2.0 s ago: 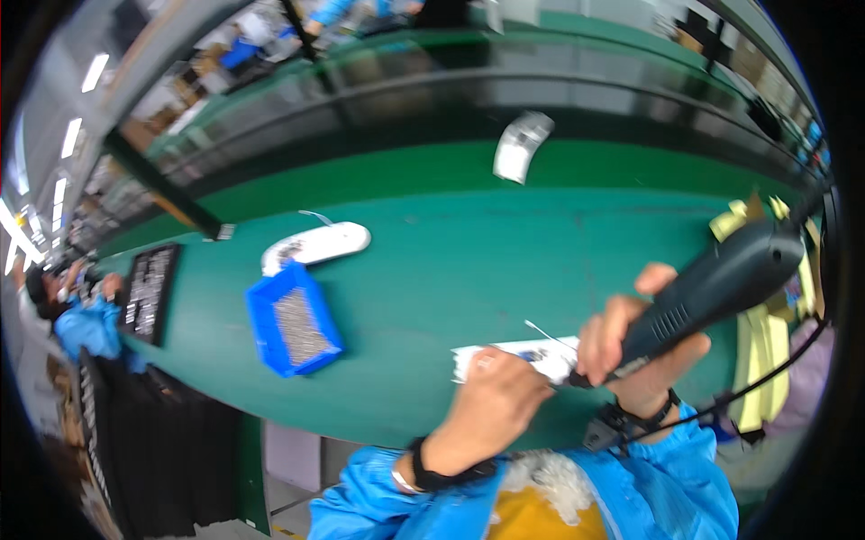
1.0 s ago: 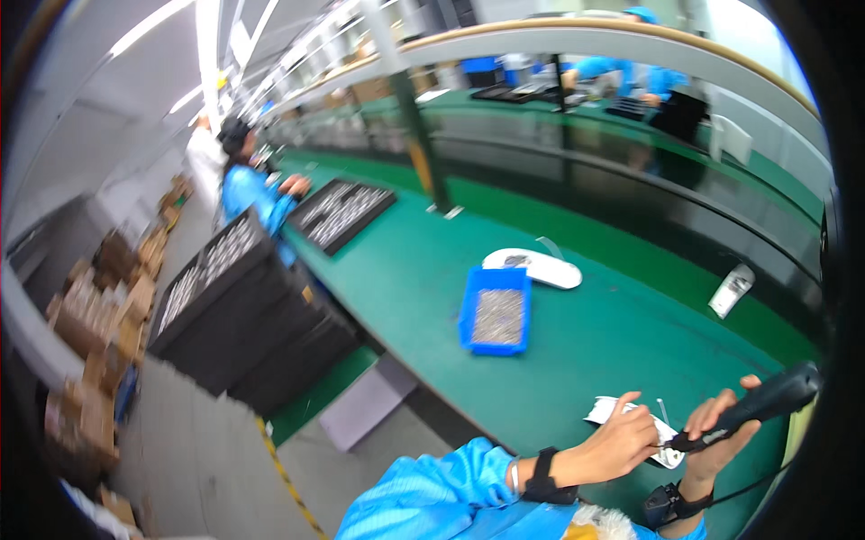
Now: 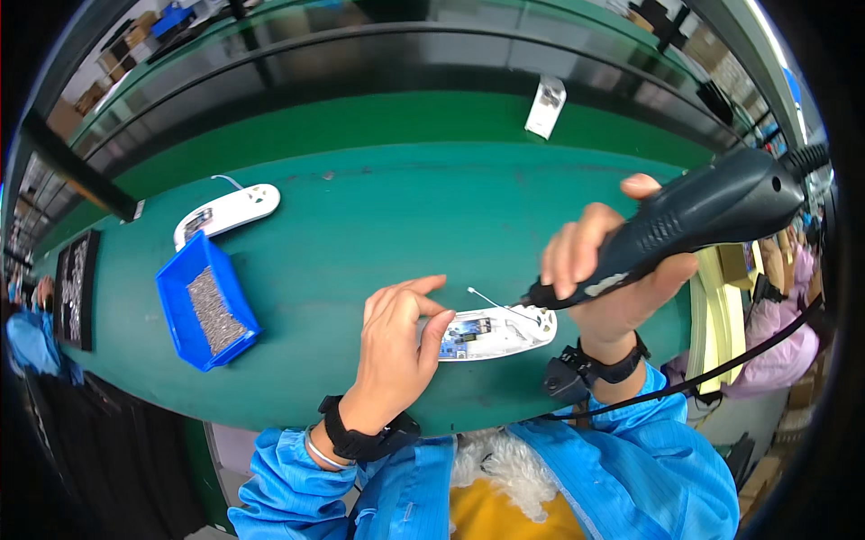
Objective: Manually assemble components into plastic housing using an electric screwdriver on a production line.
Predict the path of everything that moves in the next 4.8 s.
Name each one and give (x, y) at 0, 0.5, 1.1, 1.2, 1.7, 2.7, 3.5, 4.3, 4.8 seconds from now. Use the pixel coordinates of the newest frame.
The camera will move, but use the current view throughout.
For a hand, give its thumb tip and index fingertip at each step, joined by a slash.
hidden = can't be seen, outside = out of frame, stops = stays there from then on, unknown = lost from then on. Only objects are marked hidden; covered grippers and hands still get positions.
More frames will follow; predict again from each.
black electric screwdriver: (676, 225) (616, 236) (600, 251) (599, 252) (583, 264) (577, 273) (598, 261) (596, 249) (544, 283)
white plastic housing with circuit board: (484, 333) (484, 338) (483, 340) (483, 340) (484, 337) (484, 333) (483, 332) (459, 321) (459, 321)
left hand: (442, 314)/(434, 313) (462, 328)/(453, 326) (463, 330)/(456, 329) (463, 330)/(455, 328) (464, 329)/(457, 328) (465, 324)/(454, 324) (465, 325)/(455, 324) (452, 348)/(449, 343) (446, 354)/(436, 346)
right hand: (708, 273)/(620, 170) (650, 285)/(561, 195) (647, 300)/(555, 194) (647, 301)/(555, 194) (634, 316)/(553, 200) (619, 352)/(552, 213) (605, 326)/(541, 219) (678, 286)/(548, 164) (630, 341)/(490, 203)

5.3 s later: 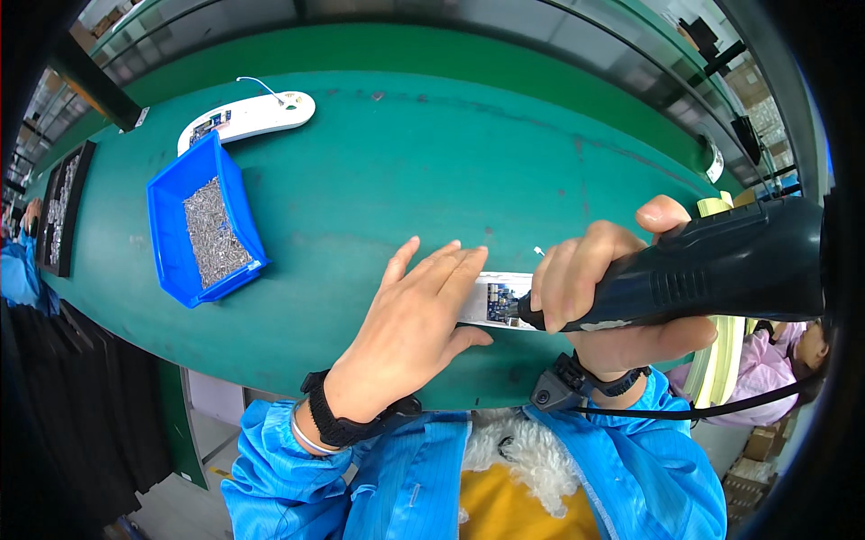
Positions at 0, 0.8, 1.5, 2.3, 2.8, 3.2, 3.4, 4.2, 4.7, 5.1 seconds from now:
black electric screwdriver: (683, 274) (662, 272) (660, 273) (660, 264) (658, 273) (657, 281) (657, 302) (665, 303) (753, 238) (728, 232)
white plastic housing with circuit board: (503, 300) (498, 302) (500, 299) (498, 300) (497, 300) (497, 301) (496, 302) (494, 301) (547, 38) (562, 12)
left hand: (477, 335)/(481, 249) (474, 327)/(483, 268) (474, 326)/(481, 264) unknown
right hand: (725, 352)/(644, 184) (703, 357)/(616, 179) (711, 357)/(631, 171) (714, 344)/(629, 172) unknown

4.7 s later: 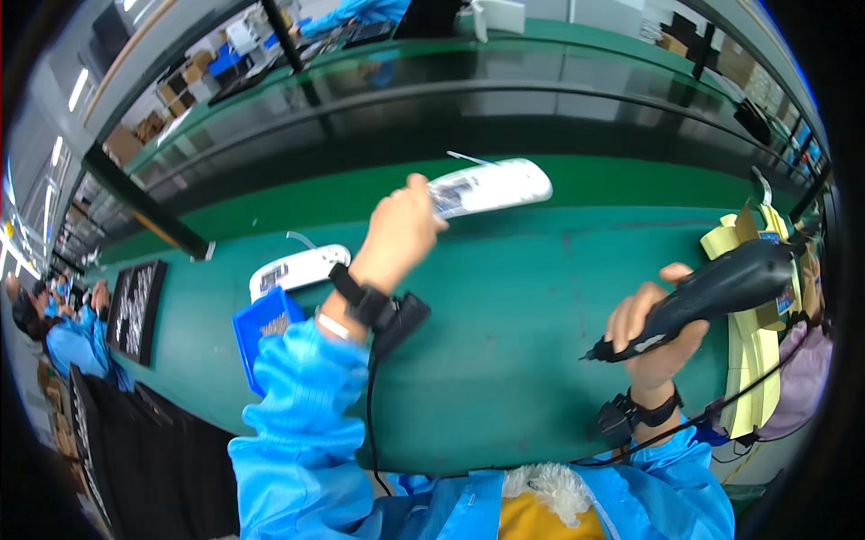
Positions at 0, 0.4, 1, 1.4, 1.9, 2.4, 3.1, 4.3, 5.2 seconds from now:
black electric screwdriver: (696, 300) (681, 296) (669, 292) (676, 285) (649, 280) (645, 272) (601, 353) (501, 311) (478, 306)
white plastic housing with circuit board: (487, 188) (491, 161) stops
white plastic housing with circuit board: (299, 269) (299, 269) (300, 246) (463, 380) stops
left hand: (438, 226)/(425, 196) (423, 186)/(392, 134) (294, 270)/(294, 233) (478, 406)/(489, 356) (286, 365)/(277, 360) (281, 355)/(276, 355) (477, 413)/(477, 406) (431, 375)/(422, 371) (432, 374)/(422, 371)
right hand: (715, 341)/(668, 264) (662, 335)/(627, 276) (660, 327)/(624, 271) (677, 310)/(638, 257) (609, 307)/(627, 249) (617, 288)/(620, 232) (650, 407)/(560, 291) (515, 358)/(477, 255) (468, 356)/(456, 260)

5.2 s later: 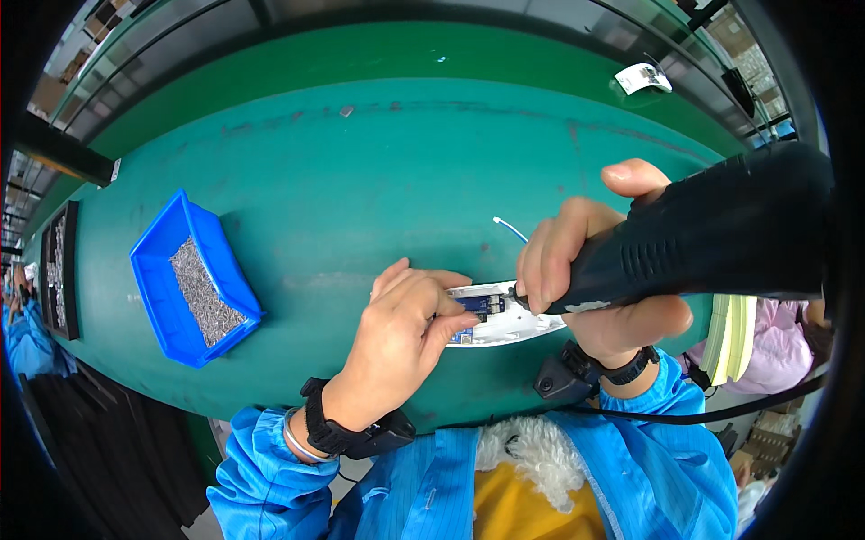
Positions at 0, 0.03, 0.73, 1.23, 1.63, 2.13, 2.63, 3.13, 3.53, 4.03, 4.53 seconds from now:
black electric screwdriver: (679, 243) (679, 245) (680, 248) (690, 275) (721, 257) (705, 303) (666, 319) (647, 319) (632, 316) (611, 361) (593, 382)
white plastic housing with circuit board: (489, 313) (489, 314) (488, 312) (486, 311) (474, 304) (474, 304) (474, 304) (466, 307) (468, 309) (475, 309) hidden
left hand: (465, 317)/(450, 313) (465, 316)/(451, 313) (467, 318)/(456, 317) (467, 321)/(456, 317) (463, 324)/(454, 317) (469, 345)/(452, 338) (462, 355)/(430, 296) (442, 350)/(435, 290) stops
right hand: (692, 337)/(581, 149) (690, 343)/(581, 151) (660, 337)/(578, 168) (661, 365)/(588, 170) (782, 334)/(689, 114) (747, 423)/(627, 144) (707, 463)/(563, 161) (627, 469)/(477, 199) (614, 467)/(480, 198) (629, 470)/(507, 191) (567, 496)/(495, 312)

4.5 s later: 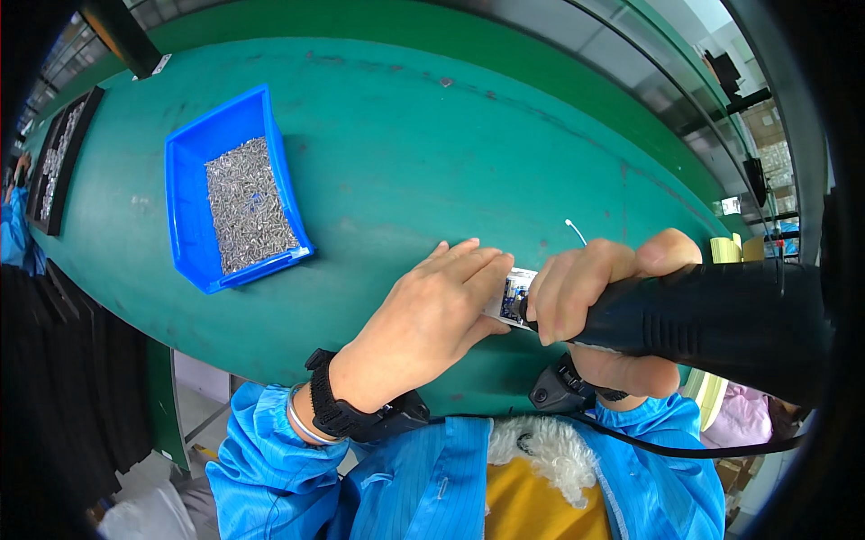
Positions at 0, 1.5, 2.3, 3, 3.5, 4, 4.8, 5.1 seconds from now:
black electric screwdriver: (689, 319) (735, 257) (706, 248) (682, 197) (682, 197) (707, 217) (755, 217) (765, 235)
white plastic housing with circuit board: hidden (581, 271) (495, 30) (815, 177) stops
right hand: (655, 431)/(652, 249) (738, 262)/(723, 223) (688, 255)/(701, 226) (713, 252)/(728, 205) (713, 283)/(723, 247) (718, 261)/(703, 208) (776, 216)/(759, 165) (787, 234)/(779, 188)

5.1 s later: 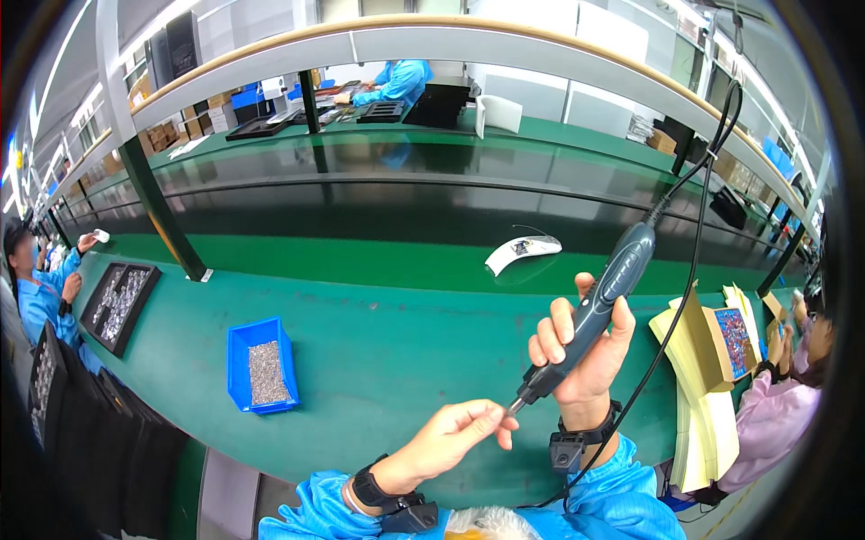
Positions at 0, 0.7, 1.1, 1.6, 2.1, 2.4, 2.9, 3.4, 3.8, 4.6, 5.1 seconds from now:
black electric screwdriver: (595, 313) (643, 304) (623, 310) (563, 310) (575, 316) stops
left hand: (498, 411)/(511, 426) (440, 332)/(443, 300) (526, 399)/(531, 400) (420, 349)/(419, 314) (440, 376)/(441, 356) (438, 377)/(440, 359) (438, 377)/(440, 358) (437, 377)/(440, 358) (435, 377)/(439, 357) (436, 378)/(438, 361) (408, 379)/(413, 365)
right hand: (624, 293)/(582, 272) (670, 285)/(637, 261) (648, 278)/(616, 261) (573, 305)/(550, 283) (586, 291)/(573, 289) (578, 294)/(569, 293) (573, 297)/(567, 294) (571, 297)/(566, 296) (568, 297)/(563, 296) (567, 305)/(563, 300) (538, 302)/(532, 300)

